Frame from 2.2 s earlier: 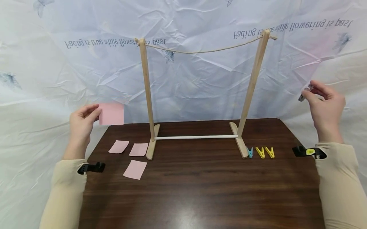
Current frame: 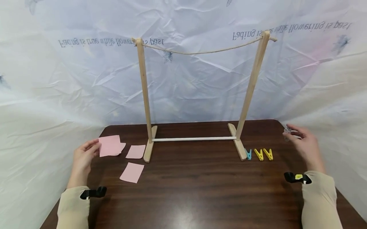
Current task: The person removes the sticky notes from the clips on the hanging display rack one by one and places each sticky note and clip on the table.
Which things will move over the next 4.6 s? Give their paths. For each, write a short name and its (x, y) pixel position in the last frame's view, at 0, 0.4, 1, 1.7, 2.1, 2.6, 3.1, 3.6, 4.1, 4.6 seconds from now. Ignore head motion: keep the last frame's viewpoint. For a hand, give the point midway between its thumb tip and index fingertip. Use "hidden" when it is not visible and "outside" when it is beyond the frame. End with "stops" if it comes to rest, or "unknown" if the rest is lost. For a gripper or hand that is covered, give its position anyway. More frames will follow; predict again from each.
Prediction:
pink sticky note: (110, 146) (111, 150) (110, 158) (110, 161) (112, 160) (113, 161) (113, 161) (112, 162) (111, 164) (112, 165)
gray clothespin: (287, 133) (283, 140) (282, 149) (280, 153) stops
left hand: (100, 141) (102, 147) (102, 152) (102, 159) (103, 157) (103, 157) (102, 157) (102, 157) (101, 161) (101, 163)
right hand: (289, 129) (285, 135) (285, 144) (283, 149) stops

